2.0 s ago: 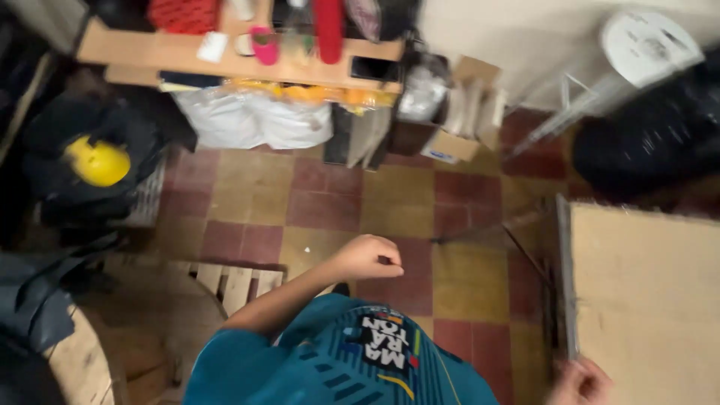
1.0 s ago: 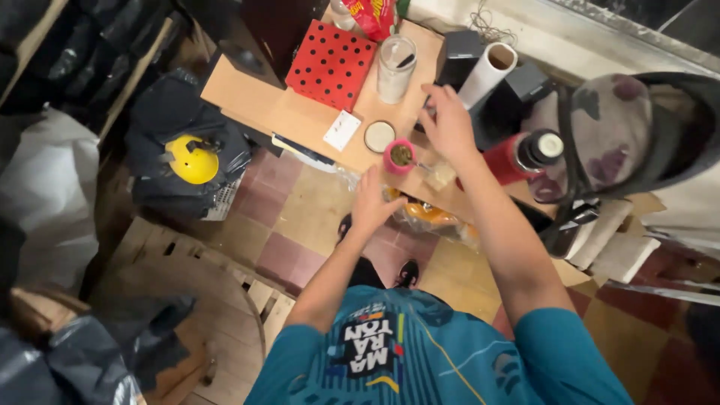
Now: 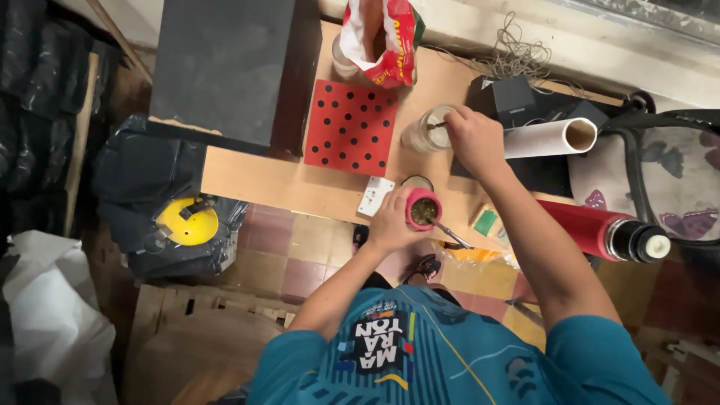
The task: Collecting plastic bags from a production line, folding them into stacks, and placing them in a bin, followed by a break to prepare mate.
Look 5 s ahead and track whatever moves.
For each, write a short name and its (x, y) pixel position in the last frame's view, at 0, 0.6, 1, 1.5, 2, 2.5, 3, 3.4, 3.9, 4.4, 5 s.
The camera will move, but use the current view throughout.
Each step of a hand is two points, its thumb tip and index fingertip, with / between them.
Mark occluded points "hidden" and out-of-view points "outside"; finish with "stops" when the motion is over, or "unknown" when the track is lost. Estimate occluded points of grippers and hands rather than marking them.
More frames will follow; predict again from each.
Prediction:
pink mate cup with metal straw: (423, 210) (413, 178) (413, 166) (414, 162) (408, 162) (409, 163) (415, 161) (406, 163) (410, 163) (411, 163) (407, 197)
black-handled spoon: (439, 125) (453, 132) (476, 131) (468, 153) (439, 130) (471, 129) (471, 135) (436, 131) (467, 129) (454, 153) (447, 130)
left hand: (435, 232)/(413, 187) (424, 202)/(406, 153) (425, 192)/(406, 144) (429, 190)/(410, 141) (424, 187)/(404, 140) (424, 187)/(405, 140) (431, 188)/(410, 139) (423, 189)/(404, 143) (424, 190)/(406, 142) (428, 193)/(409, 144) (429, 227)/(418, 177)
right hand: (447, 122)/(448, 123) (477, 115)/(473, 118) (515, 123)/(506, 122) (497, 156)/(489, 150) (448, 118)/(451, 122) (502, 121)/(494, 120) (497, 145)/(493, 139) (442, 119)/(448, 122) (507, 120)/(497, 120) (491, 160)/(482, 154) (571, 226)/(599, 240)

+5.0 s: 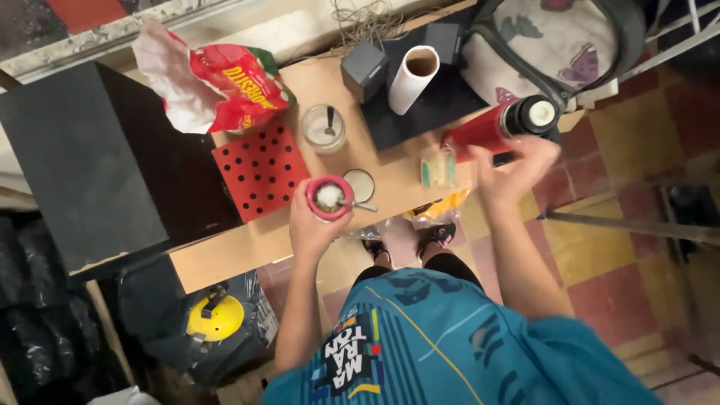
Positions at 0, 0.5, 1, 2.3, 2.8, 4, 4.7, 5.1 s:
pink mate cup with metal straw: (330, 198) (384, 213) (401, 217) (395, 213) (392, 211) (397, 204) (400, 205) (407, 203)
red thermos: (498, 127) (501, 130) (490, 194) (488, 197) (489, 193) (496, 190) (499, 187) (484, 185)
left hand: (353, 214)/(316, 179) (407, 237)/(373, 189) (420, 240)/(388, 193) (417, 234)/(380, 188) (413, 232)/(379, 188) (416, 226)/(383, 181) (418, 227)/(386, 182) (423, 228)/(392, 178)
right hand: (461, 141)/(491, 137) (480, 144)/(544, 117) (486, 228)/(488, 151) (484, 236)/(456, 156) (490, 231)/(457, 154) (484, 230)/(459, 152) (495, 229)/(469, 154) (492, 227)/(481, 147)

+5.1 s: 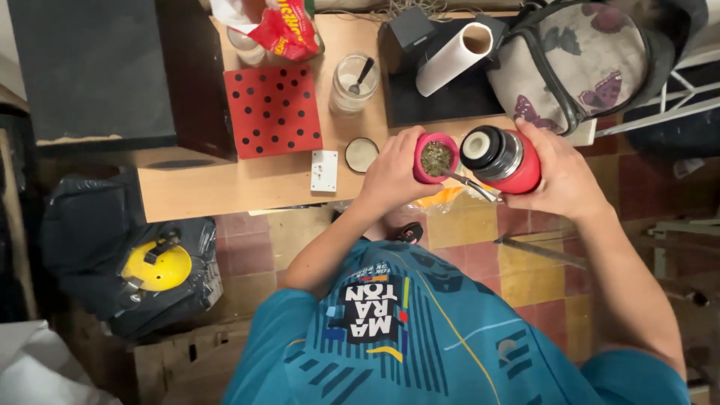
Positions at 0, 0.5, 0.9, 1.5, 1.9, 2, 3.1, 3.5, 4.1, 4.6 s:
pink mate cup with metal straw: (435, 159) (439, 159) (424, 160) (414, 158) (429, 171) (429, 171) hidden hidden hidden hidden
red thermos: (509, 161) (533, 135) (522, 124) (523, 125) (523, 125) (523, 125) hidden hidden hidden hidden
left hand: (442, 189)/(424, 133) (447, 196)/(432, 134) (430, 190)/(417, 139) (426, 176)/(410, 147) (411, 208)/(398, 201) (447, 240)/(432, 236) outside outside outside outside
right hand: (505, 203)/(521, 120) (512, 152)/(570, 110) (501, 135)/(558, 113) (558, 198)/(615, 174) (669, 367)/(696, 363) (687, 391)/(709, 390) outside outside outside outside

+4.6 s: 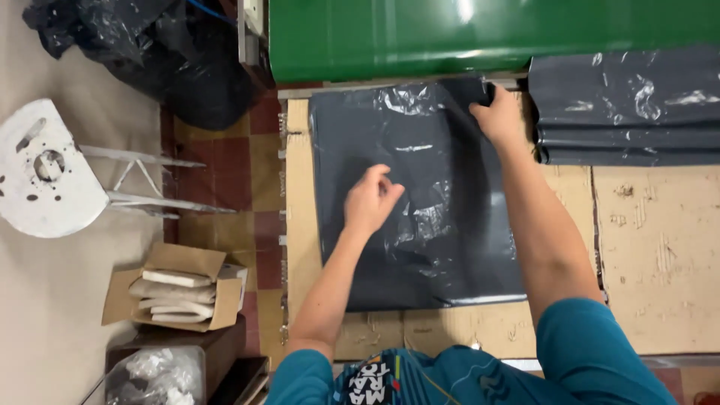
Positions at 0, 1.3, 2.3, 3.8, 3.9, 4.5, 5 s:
black plastic bag: (414, 197) (431, 296) (390, 282) stops
black plastic bag: (628, 108) (628, 108) (649, 114) outside outside outside (645, 295)
left hand: (391, 181)/(380, 169) (404, 258)/(408, 289) (546, 169)/(536, 155) outside outside (598, 336)/(593, 320) (554, 258)/(541, 254)
right hand: (469, 111)/(485, 102) (446, 345)/(437, 334) (703, 173)/(719, 162) outside outside outside (710, 250)/(712, 243)

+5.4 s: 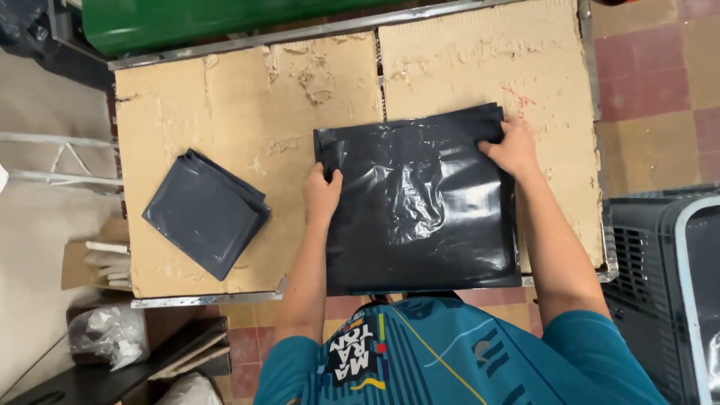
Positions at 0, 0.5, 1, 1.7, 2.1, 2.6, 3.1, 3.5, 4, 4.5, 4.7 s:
black plastic bag: (416, 202) (422, 227) (459, 235) (404, 157) (408, 166) (400, 167) (409, 177) (436, 181) (452, 177) (274, 204) (197, 206)
left hand: (335, 170)/(319, 165) (318, 178)/(304, 157) (226, 224)/(262, 151) (314, 158)/(318, 157) (323, 167)/(327, 164) (388, 158)/(363, 125) (389, 255)/(385, 244) (379, 151)/(380, 157) (412, 154)/(399, 142) (202, 217)/(175, 204) (147, 184)/(128, 191)
right hand: (480, 145)/(487, 128) (504, 256)/(494, 245) (694, 131)/outside (500, 185)/(487, 176) (486, 228)/(474, 204) (415, 157)/(437, 117) (386, 254)/(381, 233) (468, 229)/(462, 224) (467, 219)/(474, 217) (336, 207)/(346, 187) (243, 217)/(252, 198)

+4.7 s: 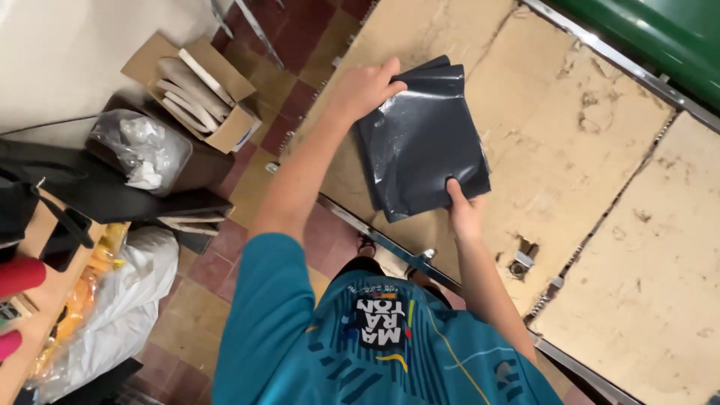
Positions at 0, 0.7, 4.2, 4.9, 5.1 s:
pink mate cup with metal straw: (8, 344) hidden outside outside outside
left hand: (407, 88)/(388, 80) (422, 103)/(412, 71) (13, 331)/outside (80, 368)/(61, 363) (159, 375)/(123, 342)
right hand: (454, 181)/(463, 168) (361, 199)/(367, 169) unknown

